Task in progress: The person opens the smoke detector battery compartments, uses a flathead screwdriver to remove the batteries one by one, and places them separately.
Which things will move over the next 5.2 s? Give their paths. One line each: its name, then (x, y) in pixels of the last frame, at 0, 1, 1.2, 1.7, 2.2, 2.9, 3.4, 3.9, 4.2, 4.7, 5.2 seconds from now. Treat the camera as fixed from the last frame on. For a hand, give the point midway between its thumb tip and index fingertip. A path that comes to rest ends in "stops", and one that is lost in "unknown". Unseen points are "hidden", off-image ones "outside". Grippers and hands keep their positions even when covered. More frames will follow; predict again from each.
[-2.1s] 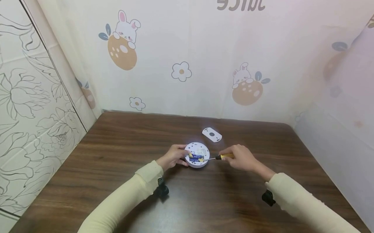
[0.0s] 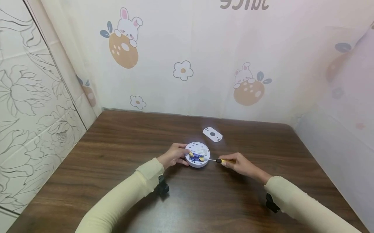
yellow and black screwdriver: (222, 161) (222, 161) (222, 161) (223, 161) (225, 158) (229, 148) (232, 148) (234, 151) stops
right hand: (226, 163) (226, 162) (225, 161) (226, 162) (229, 159) (235, 150) (240, 149) (242, 153) stops

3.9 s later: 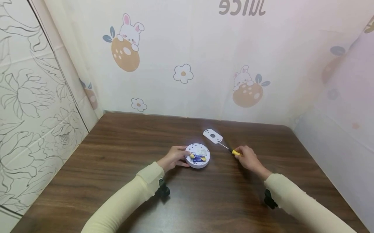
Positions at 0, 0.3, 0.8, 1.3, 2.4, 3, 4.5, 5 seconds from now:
blue and yellow battery: (200, 159) (200, 159) (200, 159) (200, 159) (200, 159) (199, 159) (200, 154) (197, 146)
right hand: (242, 154) (241, 157) (241, 157) (241, 156) (217, 149) (205, 158) (207, 153) (205, 146)

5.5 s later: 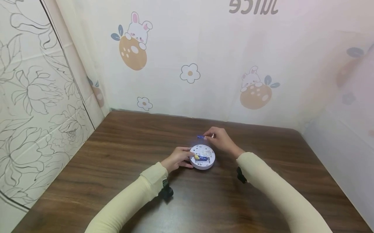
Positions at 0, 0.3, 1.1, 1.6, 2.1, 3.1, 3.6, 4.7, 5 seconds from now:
right hand: (209, 138) (209, 134) (206, 133) (204, 135) (205, 135) (203, 136) (203, 147) (204, 159) (205, 158)

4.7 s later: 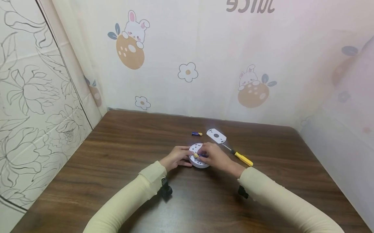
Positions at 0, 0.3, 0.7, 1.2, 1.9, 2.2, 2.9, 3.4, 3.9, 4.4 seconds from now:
blue and yellow battery: (199, 157) (199, 155) (201, 148) (202, 141) (199, 136) (198, 136) stops
right hand: (203, 157) (203, 156) (205, 150) (206, 141) (205, 136) (203, 136) (201, 138) (201, 138) (205, 136) (215, 133)

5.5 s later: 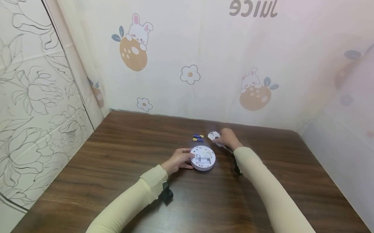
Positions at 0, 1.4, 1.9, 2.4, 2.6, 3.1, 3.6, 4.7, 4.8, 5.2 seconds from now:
white oblong cover plate: (216, 138) (217, 137) (216, 138) (213, 142) (212, 144) (208, 152) (204, 156) stops
right hand: (223, 142) (223, 138) (220, 140) (217, 144) (216, 146) (212, 153) (207, 158) stops

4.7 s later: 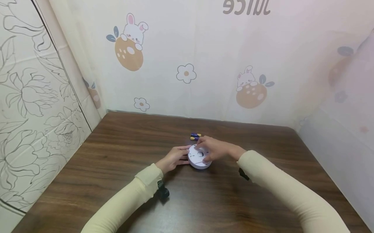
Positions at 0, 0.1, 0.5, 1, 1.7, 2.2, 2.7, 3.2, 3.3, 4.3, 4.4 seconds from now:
left hand: (196, 149) (196, 150) (196, 150) (202, 156) (202, 156) (201, 155) (201, 155) (201, 154) (201, 154) (197, 152) (196, 153)
right hand: (204, 156) (204, 156) (204, 156) (205, 156) (209, 155) (211, 154) (212, 155) (213, 156) (213, 156) (215, 151) (216, 151)

